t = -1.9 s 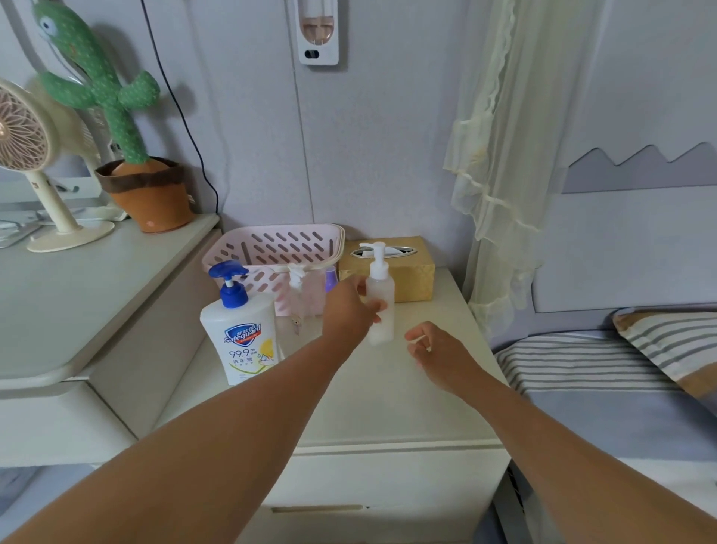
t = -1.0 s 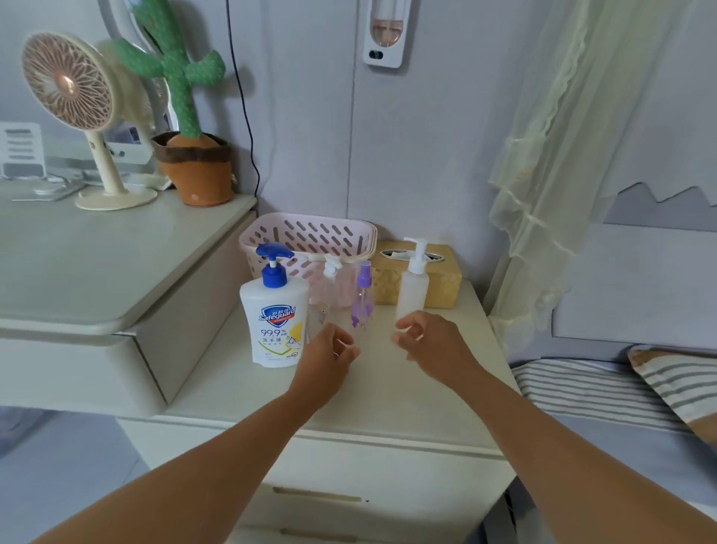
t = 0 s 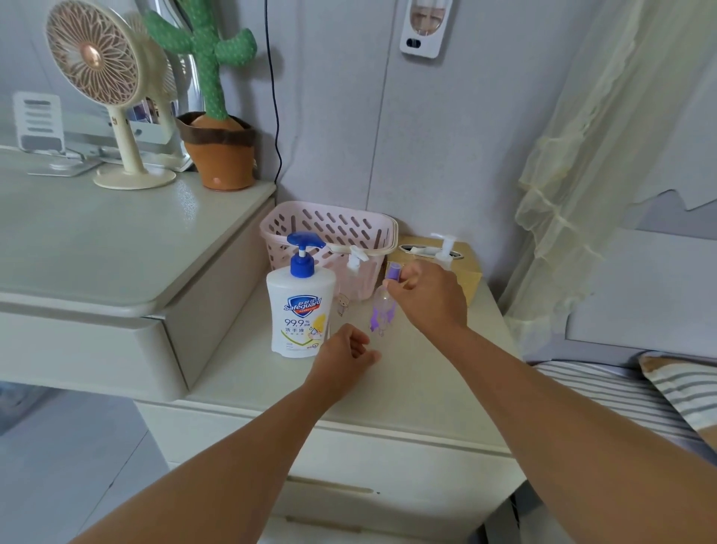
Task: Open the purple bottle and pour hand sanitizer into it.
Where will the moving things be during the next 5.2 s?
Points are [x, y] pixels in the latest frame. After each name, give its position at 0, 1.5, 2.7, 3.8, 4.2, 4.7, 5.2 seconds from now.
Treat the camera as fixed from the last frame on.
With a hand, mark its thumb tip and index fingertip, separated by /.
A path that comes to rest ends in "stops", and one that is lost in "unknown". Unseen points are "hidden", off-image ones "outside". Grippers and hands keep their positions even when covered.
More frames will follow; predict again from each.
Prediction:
clear bottle with purple print: [383, 311] [372, 436] [350, 420] [312, 415] [318, 371] [344, 336] [342, 337]
purple spray cap with tube: [393, 274] [434, 380] [452, 429] [526, 425] [604, 362] [473, 356] [430, 278]
left hand: [378, 350]/[366, 340] [398, 418]/[381, 421] [372, 432]/[359, 381] [336, 429]/[322, 383] [336, 389]/[314, 364] [361, 356]/[338, 341] [356, 356]/[334, 341]
right hand: [389, 275]/[398, 281] [407, 358]/[396, 376] [395, 356]/[405, 362] [428, 376]/[426, 364] [480, 351]/[480, 337] [433, 369]/[432, 357] [412, 338]/[418, 317]

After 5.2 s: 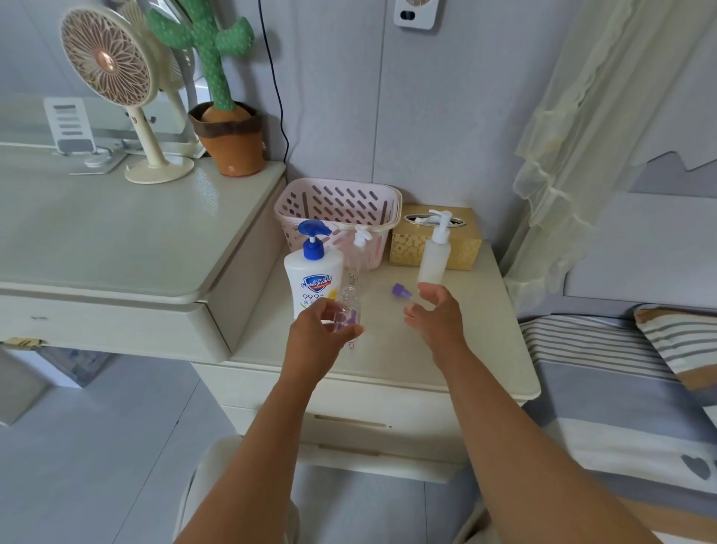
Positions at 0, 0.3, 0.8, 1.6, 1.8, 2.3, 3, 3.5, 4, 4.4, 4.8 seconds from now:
clear bottle with purple print: [347, 314] [345, 312] [366, 326] [398, 307] [400, 302] [397, 294] [398, 292] [396, 297] [398, 303] [395, 311] [395, 308]
Safeguard bottle with blue pump: [315, 280] [315, 280] [315, 280] [324, 295] [339, 304] [347, 311] [345, 310] [343, 311] [341, 314] stops
left hand: [363, 324]/[344, 312] [358, 313]/[340, 300] [368, 307]/[348, 308] [322, 247]/[332, 226] [336, 255]/[349, 230] [346, 271]/[364, 236] [377, 210]/[368, 187] [379, 214]/[364, 197] [385, 216]/[365, 195] [384, 227]/[367, 207] [383, 227]/[367, 207]
right hand: [412, 305]/[418, 286] [385, 327]/[394, 300] [344, 347]/[367, 320] [387, 331]/[404, 308] [390, 323]/[405, 297] [392, 314]/[404, 285] [390, 308]/[403, 281] [394, 310]/[400, 283] [389, 314]/[402, 289] [388, 321]/[401, 297] [390, 320]/[400, 294]

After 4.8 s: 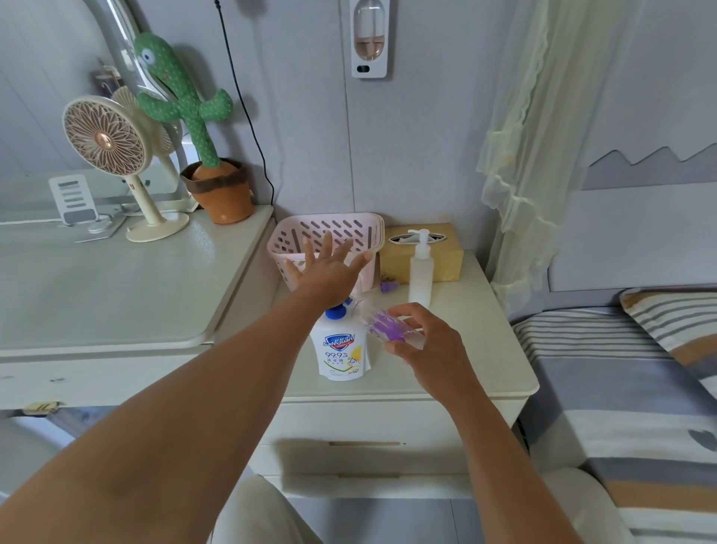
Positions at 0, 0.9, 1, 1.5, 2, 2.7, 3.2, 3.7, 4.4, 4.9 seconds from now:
right hand: [383, 335]/[389, 311] [378, 336]/[388, 309] [378, 336]/[388, 309] [378, 338]/[386, 312] [379, 341]/[385, 315] [377, 346]/[383, 321] [378, 344]/[385, 317] [378, 342]/[385, 318] [378, 348]/[385, 322] [378, 349]/[385, 323]

